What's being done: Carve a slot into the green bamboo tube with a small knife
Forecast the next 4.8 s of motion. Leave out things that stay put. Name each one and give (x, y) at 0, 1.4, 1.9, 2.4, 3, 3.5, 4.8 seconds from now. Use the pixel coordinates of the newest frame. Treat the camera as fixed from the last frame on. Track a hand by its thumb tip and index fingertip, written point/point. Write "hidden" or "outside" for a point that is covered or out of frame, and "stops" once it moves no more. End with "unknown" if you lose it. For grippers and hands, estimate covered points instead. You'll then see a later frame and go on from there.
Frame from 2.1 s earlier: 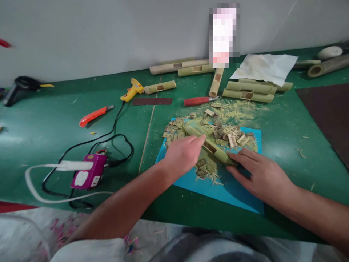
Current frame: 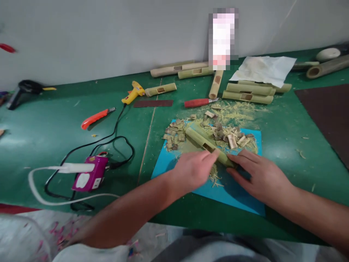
small folded sandpaper piece: hidden hidden (187, 125) (186, 124) (180, 131) (182, 132) (179, 130)
left hand: (205, 154)/(212, 146) (187, 131)/(191, 126) (184, 125)/(189, 123) (183, 124)/(187, 124) (185, 129)/(189, 127) (187, 130)/(192, 127) (184, 128)/(188, 125)
right hand: (230, 167)/(227, 158) (235, 160)/(230, 150) (237, 157)/(229, 151) (235, 158)/(230, 157) (227, 161)/(225, 151) (230, 158)/(229, 151) (236, 162)/(242, 158)

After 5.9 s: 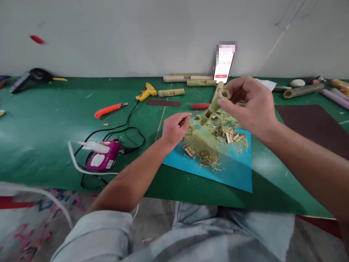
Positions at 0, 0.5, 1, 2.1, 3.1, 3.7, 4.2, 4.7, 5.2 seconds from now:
green bamboo tube with slot: (215, 106) (201, 111) (201, 110) (208, 109) (215, 127) (211, 136) stops
small folded sandpaper piece: (183, 121) (181, 120) (181, 120) (182, 121) (187, 126) (188, 128) (187, 127) hidden hidden
left hand: (189, 118)/(191, 116) (187, 116)/(190, 114) (186, 115)/(190, 114) (188, 117)/(192, 116) (194, 122)/(197, 120) (193, 125)/(196, 125) (192, 125)/(194, 124) (199, 131)/(201, 130) (195, 128)/(196, 131)
right hand: (218, 102)/(226, 94) (203, 105)/(210, 98) (203, 102)/(208, 98) (214, 100)/(220, 95) (231, 131)/(236, 122) (228, 147)/(230, 141) (225, 146)/(230, 145) stops

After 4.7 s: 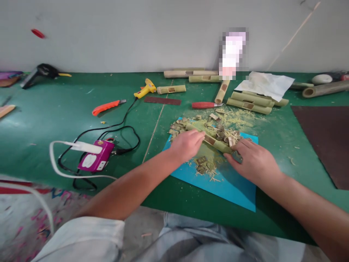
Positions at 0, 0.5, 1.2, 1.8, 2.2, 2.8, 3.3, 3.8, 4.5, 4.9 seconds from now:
green bamboo tube with slot: (210, 140) (209, 139) (209, 140) (218, 128) (218, 129) (218, 130) (219, 127) (222, 123) (231, 113) (231, 114)
small folded sandpaper piece: hidden hidden (169, 115) (172, 122) (172, 121) (176, 119) (181, 118) (188, 120) (196, 117) (193, 116)
pile of bamboo chips: (178, 128) (178, 128) (178, 128) (179, 132) (183, 132) (185, 132) (185, 135) (188, 134) stops
left hand: (198, 133)/(201, 132) (194, 130)/(195, 132) (175, 113)/(177, 117) (172, 117)/(171, 122) (169, 116)/(170, 121) (171, 115)/(172, 119) (180, 114)/(184, 116) (188, 116)/(191, 119) (195, 112)/(196, 117) (190, 112)/(190, 116)
right hand: (227, 152)/(233, 152) (227, 152)/(233, 152) (226, 154)/(233, 150) (235, 145)/(241, 144) (235, 146)/(241, 145) (235, 146)/(241, 145) (237, 146)/(243, 144) (239, 143)/(248, 143) (246, 138)/(254, 138) (245, 138)/(253, 138)

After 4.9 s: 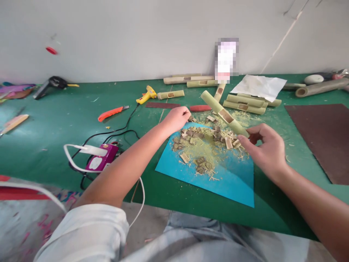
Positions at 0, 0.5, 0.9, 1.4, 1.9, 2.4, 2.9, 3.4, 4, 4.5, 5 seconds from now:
green bamboo tube with slot: (225, 115) (224, 115) (228, 112) (231, 109) (231, 109) (231, 109) (231, 109) (235, 107) stops
small folded sandpaper piece: (191, 119) (195, 118) (201, 121) (208, 120) (209, 122) (211, 124) (210, 130) (218, 121) (214, 119) (211, 126) (217, 128)
pile of bamboo chips: (187, 135) (188, 135) (191, 136) (193, 137) (195, 136) (195, 137) (197, 137) (202, 136) (201, 137) (204, 137) (206, 138)
left hand: (188, 115)/(188, 119) (195, 113)/(195, 117) (202, 116)/(204, 121) (210, 113)/(209, 118) (211, 116)/(210, 121) (212, 119)/(211, 124) (213, 125)/(212, 128) (218, 116)/(218, 121) (215, 116)/(214, 121) (216, 121)/(215, 125) unknown
right hand: (240, 137)/(248, 137) (241, 138)/(248, 138) (242, 135)/(249, 135) (243, 133)/(251, 134) (243, 133)/(251, 133) (244, 133)/(252, 134) stops

